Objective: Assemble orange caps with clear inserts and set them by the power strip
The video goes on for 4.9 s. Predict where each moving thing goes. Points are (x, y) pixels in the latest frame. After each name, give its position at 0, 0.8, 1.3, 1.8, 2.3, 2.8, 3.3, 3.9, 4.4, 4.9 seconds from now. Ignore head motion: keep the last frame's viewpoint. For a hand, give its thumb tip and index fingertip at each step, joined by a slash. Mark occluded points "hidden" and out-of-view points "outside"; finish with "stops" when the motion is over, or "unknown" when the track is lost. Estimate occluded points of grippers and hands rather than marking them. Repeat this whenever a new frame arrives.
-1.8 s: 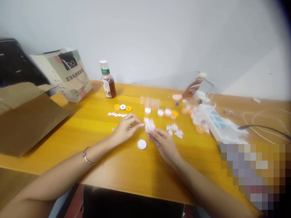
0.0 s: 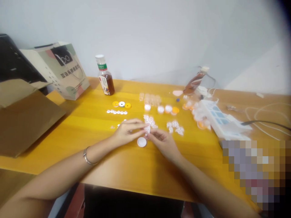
round white cap with orange base: (142, 142) (142, 142) (142, 142) (142, 142) (143, 139) (143, 139) (144, 140) (145, 138) (148, 130) (149, 129)
white plastic insert: (148, 130) (147, 129) (147, 129) (146, 130) (142, 133) (143, 136) (144, 137) (145, 134) (148, 127) (148, 126)
left hand: (144, 132)/(151, 124) (145, 131)/(150, 125) (147, 129)/(148, 126) (145, 128)/(145, 126) (143, 134)/(142, 133) (143, 136)/(143, 136) (144, 137)/(143, 138) (144, 135)/(143, 134) (140, 103)/(142, 103) (143, 97)/(144, 94)
right hand: (147, 134)/(146, 135) (148, 133)/(146, 135) (148, 132)/(146, 136) (147, 132)/(146, 135) (143, 143)/(144, 139) (144, 142)/(144, 138) (143, 142)/(144, 138) (143, 141)/(144, 136) (146, 133)/(147, 127) (146, 134)/(146, 126)

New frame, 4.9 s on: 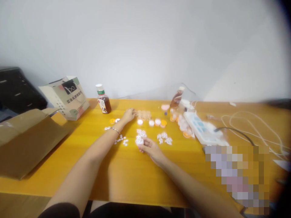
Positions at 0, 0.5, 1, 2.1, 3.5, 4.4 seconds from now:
round white cap with orange base: (140, 142) (141, 142) (141, 144) (137, 152) (136, 151) (137, 147)
clear plastic cover: (136, 113) (137, 125) (139, 138) (136, 143) stops
left hand: (136, 114)/(136, 111) (135, 127)/(136, 121) (138, 139)/(140, 132) (135, 142)/(141, 136) (134, 140)/(141, 138) (137, 143)/(141, 137)
right hand: (138, 146)/(138, 139) (140, 146)/(139, 140) (139, 147)/(138, 143) (140, 150)/(138, 153) (140, 149)/(137, 152) (136, 150)/(136, 150)

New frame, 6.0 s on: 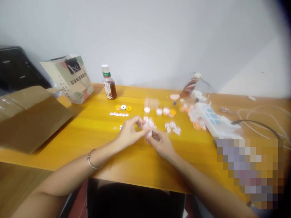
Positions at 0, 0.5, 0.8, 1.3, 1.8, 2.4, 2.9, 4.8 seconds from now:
left hand: (149, 128)/(145, 126) (148, 126)/(146, 122) (147, 127)/(151, 121) (147, 125)/(149, 121) (147, 134)/(155, 127) (148, 129)/(153, 125) (149, 128)/(151, 125) (145, 165)/(155, 154)
right hand: (145, 135)/(145, 135) (149, 134)/(147, 138) (151, 134)/(148, 139) (146, 135)/(145, 136) (151, 134)/(148, 137) (151, 131)/(146, 134) (151, 129)/(145, 132) unknown

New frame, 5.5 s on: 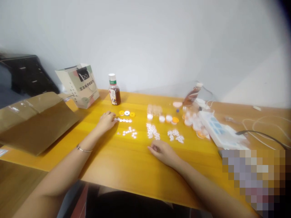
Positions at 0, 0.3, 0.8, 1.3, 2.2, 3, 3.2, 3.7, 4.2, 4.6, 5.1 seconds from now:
small white disc: (129, 131) (135, 137) (147, 147) (146, 148) (146, 148) hidden hidden hidden hidden hidden hidden
orange disc with center hole: (121, 113) (121, 113) (121, 113) (121, 113) (120, 107) (147, 147) stops
left hand: (116, 119)/(116, 116) (116, 119)/(115, 119) (147, 144)/(145, 144) (145, 141)/(144, 139) (124, 111)/(121, 108) (143, 146)/(145, 137) (124, 129)/(125, 129) (117, 133)/(119, 133) (119, 132)/(120, 133) (121, 131)/(121, 131) (148, 145)/(147, 147)
right hand: (150, 147)/(155, 152) (150, 147)/(155, 152) (152, 145)/(155, 150) (152, 145)/(155, 150) (153, 145)/(156, 150) (153, 144)/(155, 149) (152, 144)/(155, 149) (150, 140)/(152, 145) (152, 140)/(155, 146) (152, 141)/(154, 146) (149, 146)/(149, 147)

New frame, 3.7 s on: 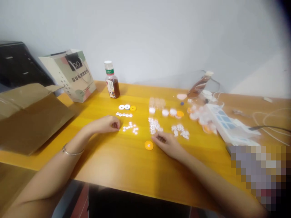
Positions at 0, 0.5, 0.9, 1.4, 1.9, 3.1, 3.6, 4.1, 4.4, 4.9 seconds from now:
left hand: (117, 130)/(119, 130) (118, 128)/(120, 129) (120, 128)/(121, 127) (151, 143)/(150, 145) (149, 146)/(153, 142) (150, 145)/(151, 144) (149, 145)/(150, 144) (150, 146)/(150, 145) (147, 146)/(151, 144) (144, 148)/(149, 146)
right hand: (153, 137)/(156, 143) (155, 137)/(159, 143) (155, 138)/(158, 144) (153, 144)/(153, 145) (153, 142)/(154, 145) (152, 149)/(151, 142) (151, 149)/(150, 146) stops

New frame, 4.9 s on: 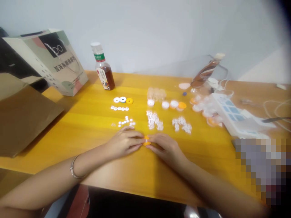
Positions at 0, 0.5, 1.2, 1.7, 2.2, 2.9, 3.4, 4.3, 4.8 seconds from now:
small white plug: hidden hidden hidden hidden hidden (120, 125) (137, 130) (147, 135) (147, 136)
left hand: (141, 144)/(147, 142) (141, 145)/(147, 143) (143, 142)/(145, 143) (148, 141)/(145, 142) (146, 137)/(146, 135) (121, 126)/(120, 125) (135, 131)/(137, 131) (141, 137)/(147, 138) (147, 135)/(145, 134)
right hand: (149, 146)/(147, 142) (149, 145)/(147, 143) (149, 146)/(147, 145) (149, 146)/(147, 141) (147, 143)/(147, 135) (148, 141)/(146, 132) (148, 141)/(145, 129) (148, 144)/(145, 133) (147, 145)/(145, 134)

